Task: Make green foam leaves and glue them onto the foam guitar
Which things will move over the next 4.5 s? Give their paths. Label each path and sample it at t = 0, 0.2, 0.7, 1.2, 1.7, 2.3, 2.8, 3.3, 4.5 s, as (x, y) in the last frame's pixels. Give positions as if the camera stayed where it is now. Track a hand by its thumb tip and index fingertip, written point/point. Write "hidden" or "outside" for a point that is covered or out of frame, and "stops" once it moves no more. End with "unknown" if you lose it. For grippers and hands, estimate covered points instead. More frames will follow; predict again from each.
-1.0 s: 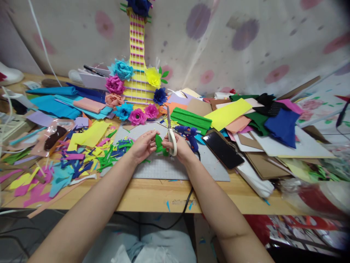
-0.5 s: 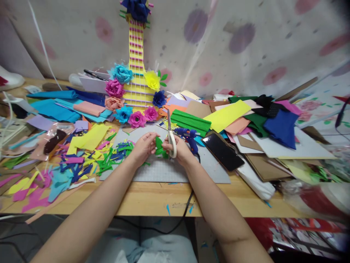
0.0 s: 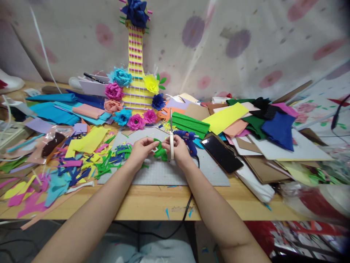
white-handled scissors: (172, 137) (171, 137) (169, 137) (170, 138) (171, 136) (162, 149) (162, 148) (163, 148) (173, 135)
small green foam leaf: (157, 142) (158, 143) (158, 146) (158, 144) (150, 136) (148, 135) (148, 136) (148, 137) (157, 141)
left hand: (161, 142)/(155, 144) (162, 143)/(156, 144) (161, 142)/(158, 143) (162, 147)/(157, 146) (152, 136)/(147, 139) (150, 135)/(148, 136) (150, 136)/(147, 139) (150, 136)/(148, 138) (158, 142)/(154, 144)
right hand: (160, 145)/(167, 140) (160, 146)/(167, 141) (159, 148)/(166, 143) (160, 148)/(167, 142) (163, 147)/(168, 142) (157, 159)/(161, 155) (158, 157)/(162, 155) (158, 158)/(164, 157) (162, 145)/(168, 141)

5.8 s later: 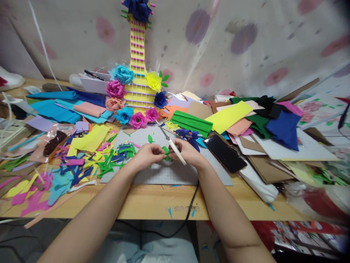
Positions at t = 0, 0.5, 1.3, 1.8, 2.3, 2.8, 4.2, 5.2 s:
white-handled scissors: (171, 143) (165, 147) (164, 148) (164, 148) (166, 148) (176, 136) (170, 147) (169, 148)
green foam cutout piece: (167, 157) (160, 151) (158, 152) (158, 152) (159, 152) (165, 155) stops
small green foam leaf: (166, 150) (151, 134) (154, 134) (152, 135) (152, 136) (149, 137) hidden hidden
small green foam leaf: hidden hidden hidden hidden hidden (162, 145) (153, 137) (154, 139)
left hand: (168, 157)/(165, 156) (151, 134)/(148, 135) (153, 134)/(153, 134) (152, 135)/(152, 134) (152, 135)/(150, 136) (164, 146)/(160, 146) (154, 138)/(151, 140) (155, 140)/(153, 141)
right hand: (168, 156)/(171, 149) (159, 156)/(166, 152) (158, 156)/(165, 154) (159, 156)/(164, 154) (160, 157)/(167, 155) (167, 147)/(172, 144) (168, 158)/(172, 158) (168, 158)/(173, 158)

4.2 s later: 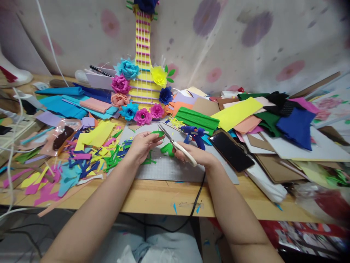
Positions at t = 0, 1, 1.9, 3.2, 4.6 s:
white-handled scissors: (175, 144) (175, 144) hidden (176, 135) (177, 134)
small green foam leaf: (158, 133) (159, 135) (152, 127) (150, 138) hidden
left hand: (160, 135)/(156, 136) (160, 136)/(158, 137) (153, 130)/(150, 130) (150, 139)/(148, 138) (162, 138)/(162, 135)

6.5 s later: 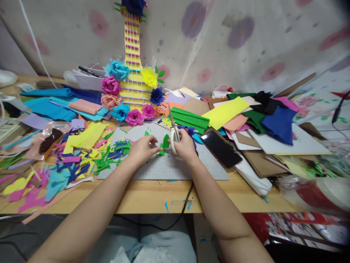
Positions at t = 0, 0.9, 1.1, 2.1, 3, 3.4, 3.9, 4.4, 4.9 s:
white-handled scissors: (173, 130) (175, 129) (174, 130) (169, 132) (167, 133) (168, 132) stops
left hand: (163, 149)/(158, 144) (163, 143)/(159, 141) (164, 141)/(159, 139) (160, 143)/(162, 141) (159, 143)/(162, 142) (159, 143)/(161, 141) (159, 142)/(161, 142) (160, 141)/(164, 142) (160, 139)/(162, 137)
right hand: (171, 139)/(173, 136) (165, 139)/(170, 136) (164, 139)/(170, 136) (165, 142)/(168, 137) (165, 143)/(167, 139) (166, 142)/(169, 138) (164, 143)/(167, 138) stops

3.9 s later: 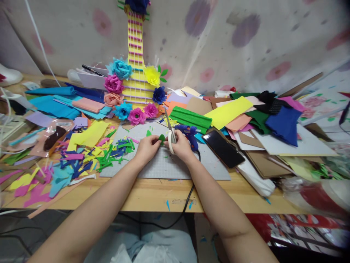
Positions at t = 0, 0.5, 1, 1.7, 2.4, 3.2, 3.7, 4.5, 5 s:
white-handled scissors: (170, 131) (170, 130) (172, 131) (167, 132) (170, 133) (167, 140) stops
green foam cutout piece: (162, 139) (163, 138) (163, 139) (163, 140) (162, 141) (148, 127) stops
left hand: (161, 141)/(163, 141) (162, 139)/(166, 141) (162, 138)/(163, 136) (160, 141)/(163, 139) (165, 144)/(160, 142) (149, 127)/(146, 128) stops
right hand: (166, 142)/(169, 137) (165, 141)/(170, 137) (165, 140)/(170, 136) (167, 142)/(170, 139) (164, 146)/(168, 138) (162, 149)/(165, 144) (160, 153)/(163, 149) (160, 151)/(164, 149) (161, 151)/(167, 150)

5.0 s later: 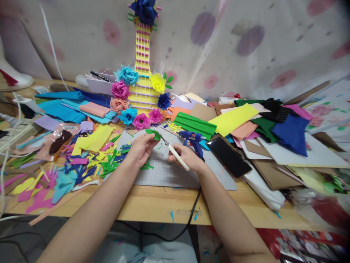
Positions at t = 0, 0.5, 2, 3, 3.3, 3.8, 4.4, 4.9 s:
white-handled scissors: (171, 148) (174, 146) (183, 136) (174, 148) (174, 148) (176, 149) (179, 152) (176, 149)
green foam cutout piece: (154, 134) (154, 134) (165, 142) (157, 136) (157, 136) (157, 138) (158, 141) (155, 135)
left hand: (156, 135)/(153, 135) (157, 135)/(153, 137) (171, 143)/(164, 146) (160, 136)/(157, 136) (161, 137)/(156, 137) (161, 139)/(158, 138) (161, 142)/(159, 141) (158, 135)/(156, 134)
right hand: (166, 158)/(172, 157) (168, 153)/(175, 153) (171, 144)/(178, 141) (170, 159)/(172, 156) (169, 158)/(174, 156) (172, 160)/(177, 158) (178, 164)/(183, 159) (173, 162)/(175, 155)

